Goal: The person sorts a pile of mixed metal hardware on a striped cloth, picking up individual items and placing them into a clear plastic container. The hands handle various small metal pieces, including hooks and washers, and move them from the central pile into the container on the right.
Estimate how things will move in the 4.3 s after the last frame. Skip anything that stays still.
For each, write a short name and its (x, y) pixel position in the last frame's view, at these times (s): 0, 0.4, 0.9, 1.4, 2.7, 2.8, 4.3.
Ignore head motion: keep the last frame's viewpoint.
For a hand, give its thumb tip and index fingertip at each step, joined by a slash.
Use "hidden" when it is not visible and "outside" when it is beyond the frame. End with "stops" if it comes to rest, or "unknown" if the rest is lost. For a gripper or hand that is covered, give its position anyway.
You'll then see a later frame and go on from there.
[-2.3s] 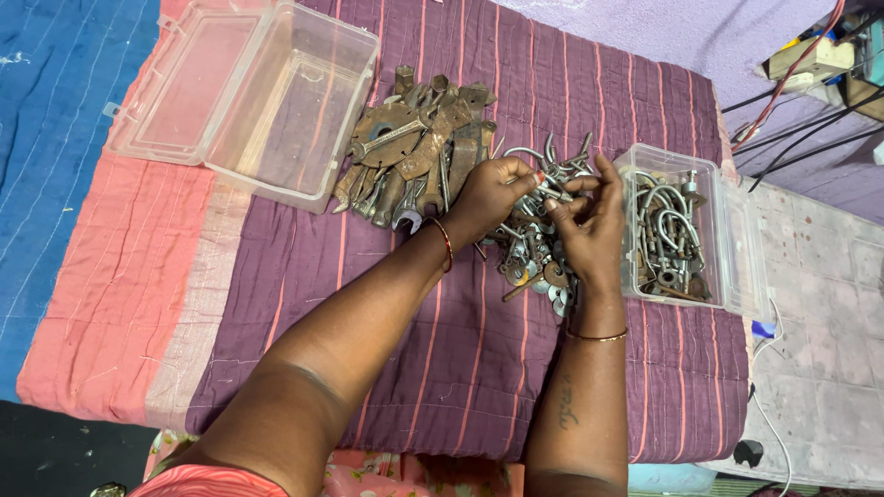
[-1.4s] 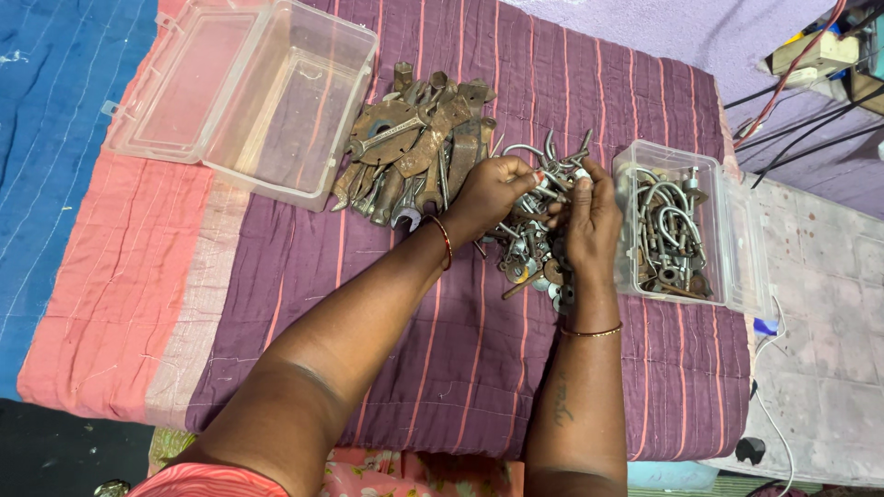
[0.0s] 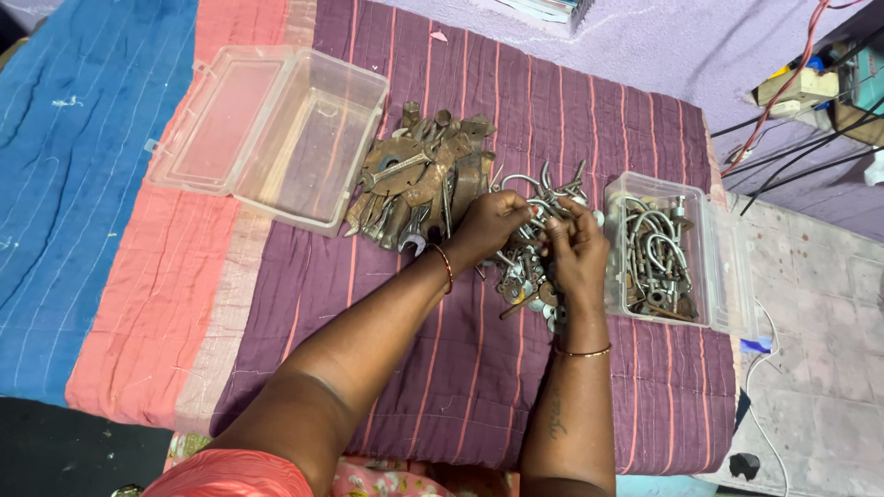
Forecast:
silver threaded hook bolt: (540, 207) (543, 207) (594, 202) (640, 227) stops
silver threaded hook bolt: hidden hidden hidden hidden (518, 161) (517, 161) (521, 180)
left hand: (532, 210)/(531, 219) (535, 211)/(531, 219) (518, 191)/(521, 207) (521, 190)/(523, 202) (508, 167)/(510, 166) (507, 169)/(510, 172) (513, 180)/(519, 180)
right hand: (548, 220)/(558, 200) (549, 225)/(544, 227) (626, 221)/(628, 214) (669, 227)/(673, 218) (528, 226)/(537, 216) (546, 212)/(551, 205) (532, 243)/(537, 227)

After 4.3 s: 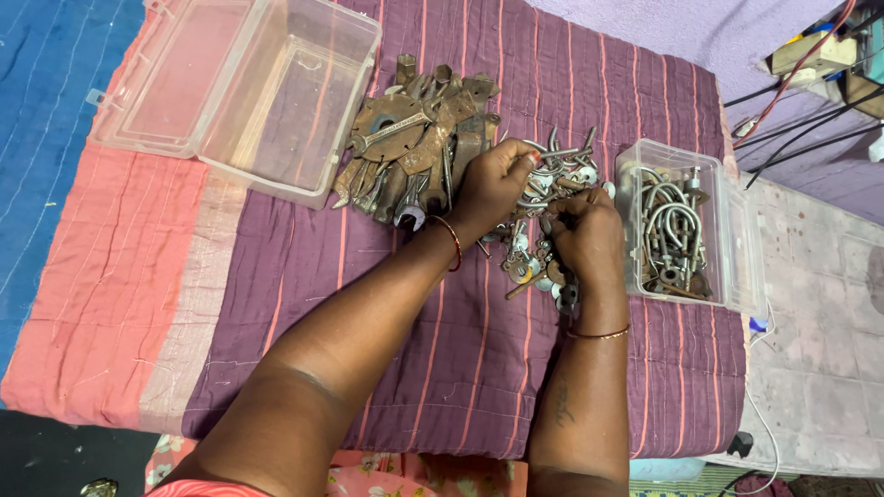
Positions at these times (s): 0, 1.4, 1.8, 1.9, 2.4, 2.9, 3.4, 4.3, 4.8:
silver threaded hook bolt: (544, 155) (550, 182) stops
left hand: (535, 155)/(540, 155) (548, 177)/(544, 179) stops
right hand: (549, 225)/(556, 207) (592, 183)/(578, 187) (572, 199)/(582, 182) (573, 197)/(582, 182) (571, 199)/(581, 179) (573, 200)/(581, 184) (598, 186)/(596, 175) (604, 187)/(615, 158) (592, 175)/(616, 146)

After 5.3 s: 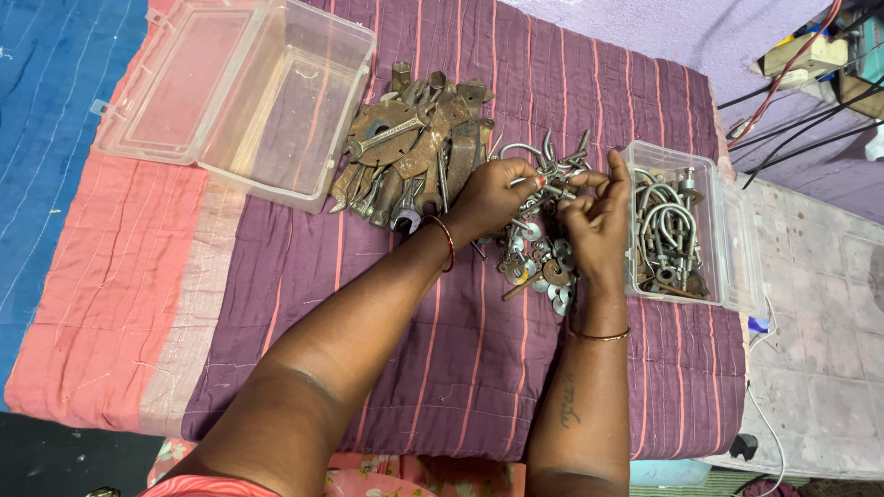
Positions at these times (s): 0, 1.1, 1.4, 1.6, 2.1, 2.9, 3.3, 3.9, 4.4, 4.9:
silver threaded hook bolt: (544, 185) (544, 189) (543, 187) (569, 180) (660, 241) stops
silver threaded hook bolt: (522, 148) (522, 148) (522, 148) (522, 148) (522, 148) (523, 151) (523, 153) (525, 173) (544, 176) (534, 152)
left hand: (540, 183)/(537, 185) (542, 184)/(539, 185) (543, 185)/(540, 186) (539, 178)/(545, 175) (544, 171)/(543, 182) (528, 148)/(538, 166) (509, 135)/(521, 150) (522, 153)/(525, 153) (540, 177)/(542, 171) (516, 148)/(520, 154)
right hand: (581, 183)/(613, 149) (590, 182)/(600, 157) (567, 196)/(565, 184) (612, 196)/(604, 191) (714, 231)/(730, 231) (553, 212)/(551, 197) (522, 205)/(535, 164) (577, 189)/(579, 182) (576, 196)/(581, 179) (550, 213)/(564, 210)

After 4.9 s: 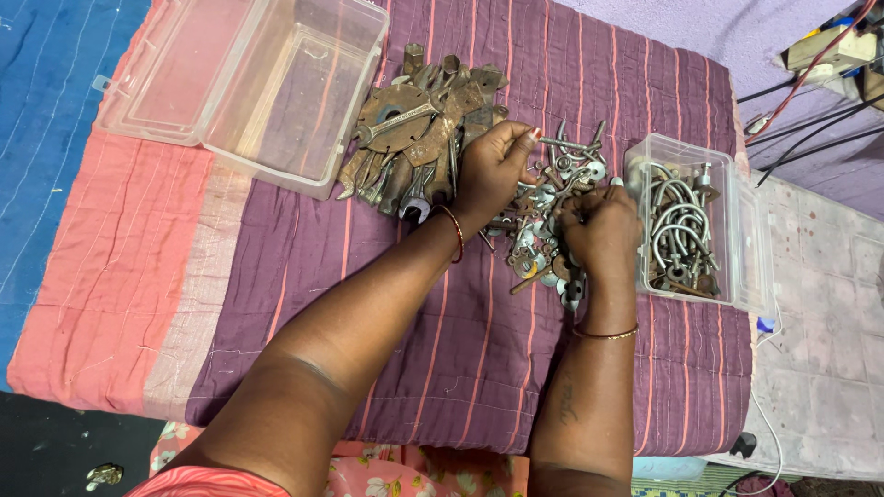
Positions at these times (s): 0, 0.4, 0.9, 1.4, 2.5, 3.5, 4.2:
silver threaded hook bolt: (551, 141) (552, 142) (548, 145) (550, 161) stops
left hand: (533, 136)/(537, 143) (535, 136)/(538, 141) (534, 138)/(536, 145) (548, 150)/(547, 162) stops
right hand: (564, 205)/(578, 203) (567, 215)/(567, 200) (539, 208)/(543, 197) (582, 192)/(597, 172) (636, 176)/(600, 175) (619, 175)/(633, 148) (602, 184)/(638, 150)

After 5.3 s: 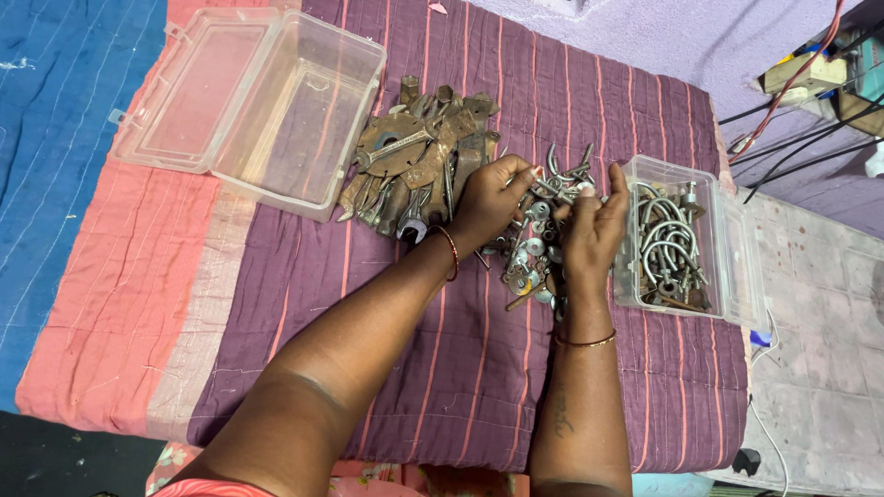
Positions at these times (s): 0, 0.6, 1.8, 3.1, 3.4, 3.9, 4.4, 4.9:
silver threaded hook bolt: (543, 184) (573, 186) (654, 248) (621, 249) (621, 249) (621, 249) (621, 249) hidden
left hand: (537, 171)/(537, 183) (536, 177)/(541, 173) (533, 173)/(536, 172) (486, 129)/(507, 138) (483, 128)/(503, 138) (521, 175)/(523, 166) (527, 230)/(540, 219) (546, 198)/(523, 175)
right hand: (587, 189)/(615, 164) (590, 205)/(588, 197) (664, 249)/(684, 258) (510, 221)/(501, 200) (522, 225)/(512, 219) (590, 223)/(580, 213) (573, 219)/(575, 206) (578, 215)/(578, 202)

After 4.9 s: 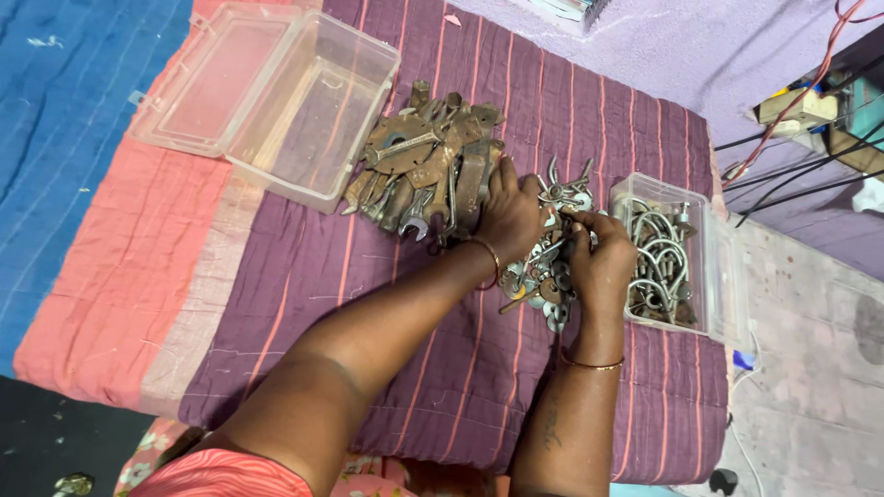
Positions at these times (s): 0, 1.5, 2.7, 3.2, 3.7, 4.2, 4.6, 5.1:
large silver J-hook bolt: hidden (550, 168) (533, 210) (533, 191) (523, 190) (512, 167) (504, 169) (497, 170)
left hand: (550, 208)/(530, 184) (521, 197)/(512, 167) (523, 206)/(527, 191) (545, 218)/(549, 215) (527, 190)/(539, 197) (512, 182)/(507, 153) (516, 190)/(514, 160) (513, 187)/(504, 166)
right hand: (581, 227)/(582, 214) (550, 183)/(558, 187) (576, 231)/(592, 206) (555, 229)/(555, 220) (547, 258)/(549, 247) (505, 276)/(497, 260) (540, 244)/(548, 235) (497, 257)/(497, 242)

